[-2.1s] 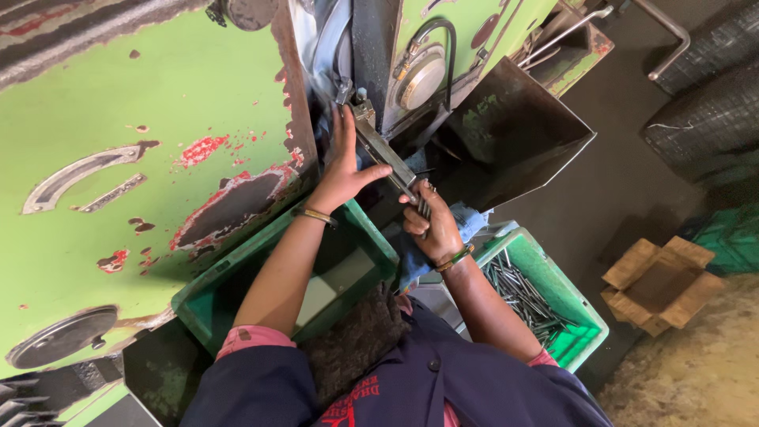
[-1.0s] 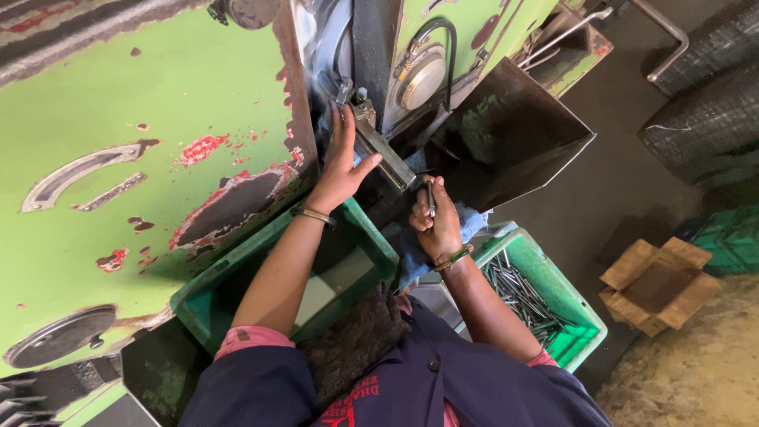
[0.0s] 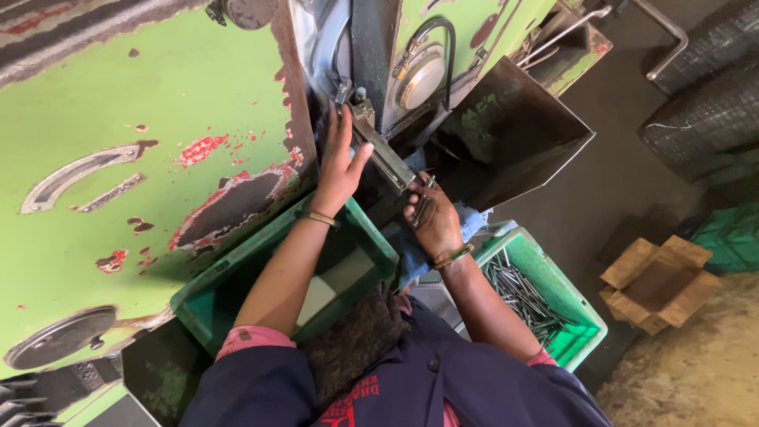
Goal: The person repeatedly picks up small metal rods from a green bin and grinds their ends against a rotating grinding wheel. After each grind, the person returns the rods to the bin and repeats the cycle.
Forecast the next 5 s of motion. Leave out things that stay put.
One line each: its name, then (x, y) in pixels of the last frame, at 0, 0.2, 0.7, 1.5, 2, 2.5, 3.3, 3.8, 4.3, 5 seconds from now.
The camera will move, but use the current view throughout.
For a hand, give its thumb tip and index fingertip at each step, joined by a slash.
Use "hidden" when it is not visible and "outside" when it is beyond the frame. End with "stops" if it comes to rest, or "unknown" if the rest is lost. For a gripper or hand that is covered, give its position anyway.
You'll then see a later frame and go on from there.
small bunch of metal rods: (422, 202) (421, 196) (428, 198) (414, 205) (420, 198) (435, 188) (405, 199) hidden hidden hidden
left hand: (372, 146)/(343, 104) (392, 178)/(341, 109) (383, 163)/(342, 107) (390, 178)/(340, 106) (370, 148)/(342, 107) (388, 173)/(340, 105) (384, 163)/(338, 104) (371, 151)/(342, 106) (387, 169)/(342, 103) (369, 149)/(341, 107)
right hand: (425, 186)/(421, 173) (425, 193)/(424, 171) (437, 183)/(427, 171) (423, 189)/(407, 168) (424, 191)/(423, 171) (444, 185)/(437, 171) (416, 193)/(402, 168) (431, 181)/(409, 167) stops

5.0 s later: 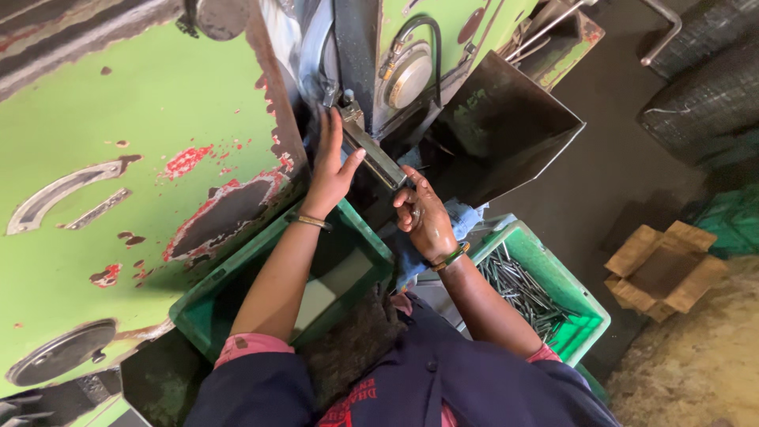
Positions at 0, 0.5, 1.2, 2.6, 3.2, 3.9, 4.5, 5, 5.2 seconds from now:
large bunch of metal rods: hidden hidden hidden hidden (506, 272) (494, 279) (493, 286) (523, 248) (467, 214)
left hand: (362, 150)/(332, 109) (378, 136)/(344, 93) (479, 274)/(503, 264) (486, 273)/(513, 253) (485, 272)/(509, 254) (487, 272)/(511, 256) (487, 272)/(511, 258) (447, 143)/(457, 126) (341, 100)/(334, 76)
right hand: (425, 180)/(404, 169) (491, 207)/(456, 174) (498, 285)/(512, 273) (486, 268)/(490, 260) (493, 272)/(497, 267) (486, 271)/(481, 271) (485, 281)/(482, 279) (525, 245)/(510, 208) (463, 208)/(457, 176)

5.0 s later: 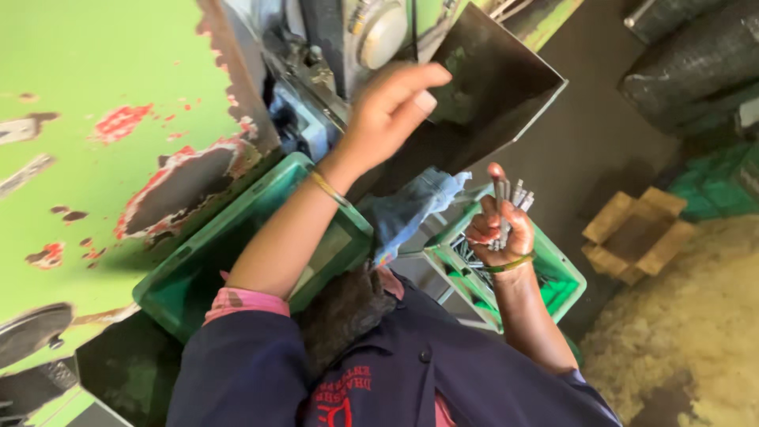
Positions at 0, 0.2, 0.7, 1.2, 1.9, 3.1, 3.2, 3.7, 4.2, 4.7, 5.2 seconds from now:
large bunch of metal rods: (508, 211) (450, 179) (400, 171) (395, 182) (396, 175) (395, 178) (396, 176) (401, 169) (400, 171) (394, 179) (414, 134)
left hand: (425, 102)/(435, 83) (307, 58)/(297, 29) (328, 106)/(279, 72) (344, 127)/(286, 72) (358, 152)/(287, 74) (350, 131)/(295, 74) (339, 121)/(295, 75) (356, 137)/(290, 69) (334, 118)/(291, 72) (360, 152)/(290, 76) (345, 129)/(291, 76)
right hand: (510, 209)/(493, 170) (445, 173)/(438, 140) (394, 151)/(388, 147) (387, 164)/(385, 163) (392, 159)/(387, 152) (398, 156)/(388, 157) (398, 159)/(389, 153) (398, 154)/(391, 145) (400, 160)/(387, 140) (394, 155)/(383, 161) (412, 113)/(416, 107)

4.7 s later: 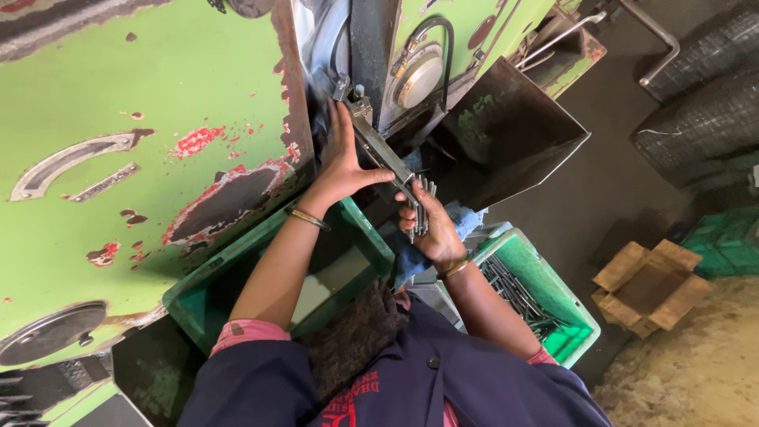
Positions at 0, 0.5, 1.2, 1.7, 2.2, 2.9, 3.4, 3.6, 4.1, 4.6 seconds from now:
large bunch of metal rods: (420, 206) (442, 166) (434, 193) (424, 199) (426, 198) (429, 197) (425, 201) (420, 203) (425, 197) (436, 196)
left hand: (392, 178)/(336, 102) (380, 155)/(337, 103) (379, 155)/(341, 103) (390, 171)/(338, 104) (371, 147)/(340, 104) (382, 161)/(339, 105) (370, 146)/(338, 103) (388, 172)/(337, 104) (371, 151)/(337, 106) (391, 175)/(337, 101)
right hand: (423, 183)/(411, 188) (443, 146)/(446, 142) (438, 170)/(431, 173) (420, 183)/(413, 190) (425, 177)/(417, 184) (430, 179)/(423, 177) (423, 190)/(412, 188) (419, 190)/(407, 184) (435, 174)/(421, 173) (433, 177)/(424, 167)

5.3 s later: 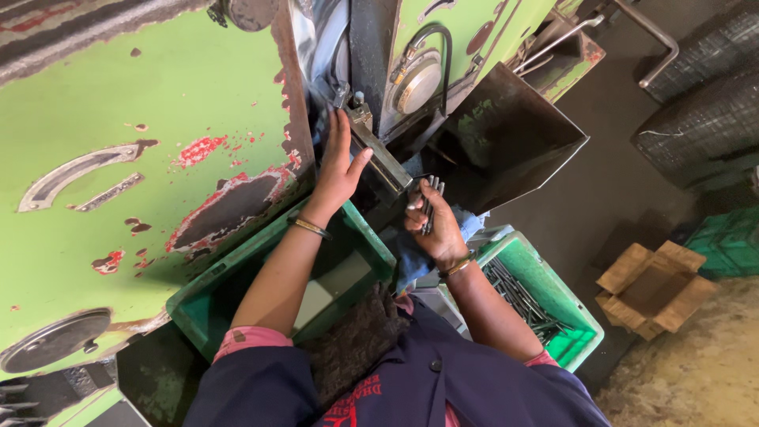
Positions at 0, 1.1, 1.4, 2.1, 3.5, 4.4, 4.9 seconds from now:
left hand: (370, 150)/(339, 109) (393, 183)/(339, 110) (386, 168)/(342, 107) (376, 151)/(340, 105) (378, 158)/(341, 109) (383, 166)/(339, 108) (391, 181)/(339, 111)
right hand: (427, 184)/(423, 196) (425, 186)/(418, 175) (426, 188)/(424, 183) (417, 194)/(411, 204) (429, 183)/(422, 183) (430, 180)/(419, 187) (441, 181)/(432, 172)

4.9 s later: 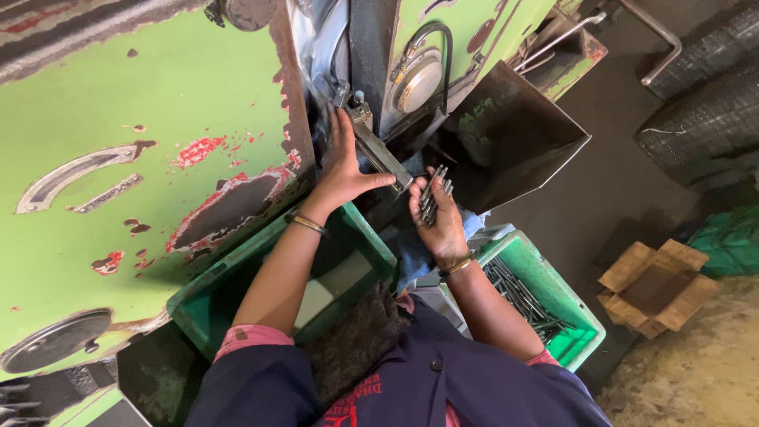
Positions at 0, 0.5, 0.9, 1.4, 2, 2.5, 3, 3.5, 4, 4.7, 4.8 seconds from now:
large bunch of metal rods: (433, 196) (431, 198) (426, 195) (420, 204) (431, 201) (429, 201) (421, 209) (428, 202) (434, 199) (424, 192) (417, 198)
left hand: (390, 180)/(337, 111) (376, 159)/(338, 110) (368, 149)/(338, 107) (384, 170)/(339, 110) (390, 182)/(339, 110) (374, 157)/(339, 110) (389, 180)/(338, 111) (373, 158)/(338, 113) (388, 178)/(337, 111) (369, 152)/(339, 109) (376, 154)/(338, 107)
right hand: (440, 180)/(430, 172) (440, 179)/(424, 175) (433, 189)/(417, 173) (427, 184)/(413, 188) (438, 180)/(425, 172) (434, 182)/(419, 173) (419, 197)/(407, 169) (428, 185)/(422, 173) (447, 180)/(431, 173) (432, 192)/(419, 173) (424, 198)/(411, 175)

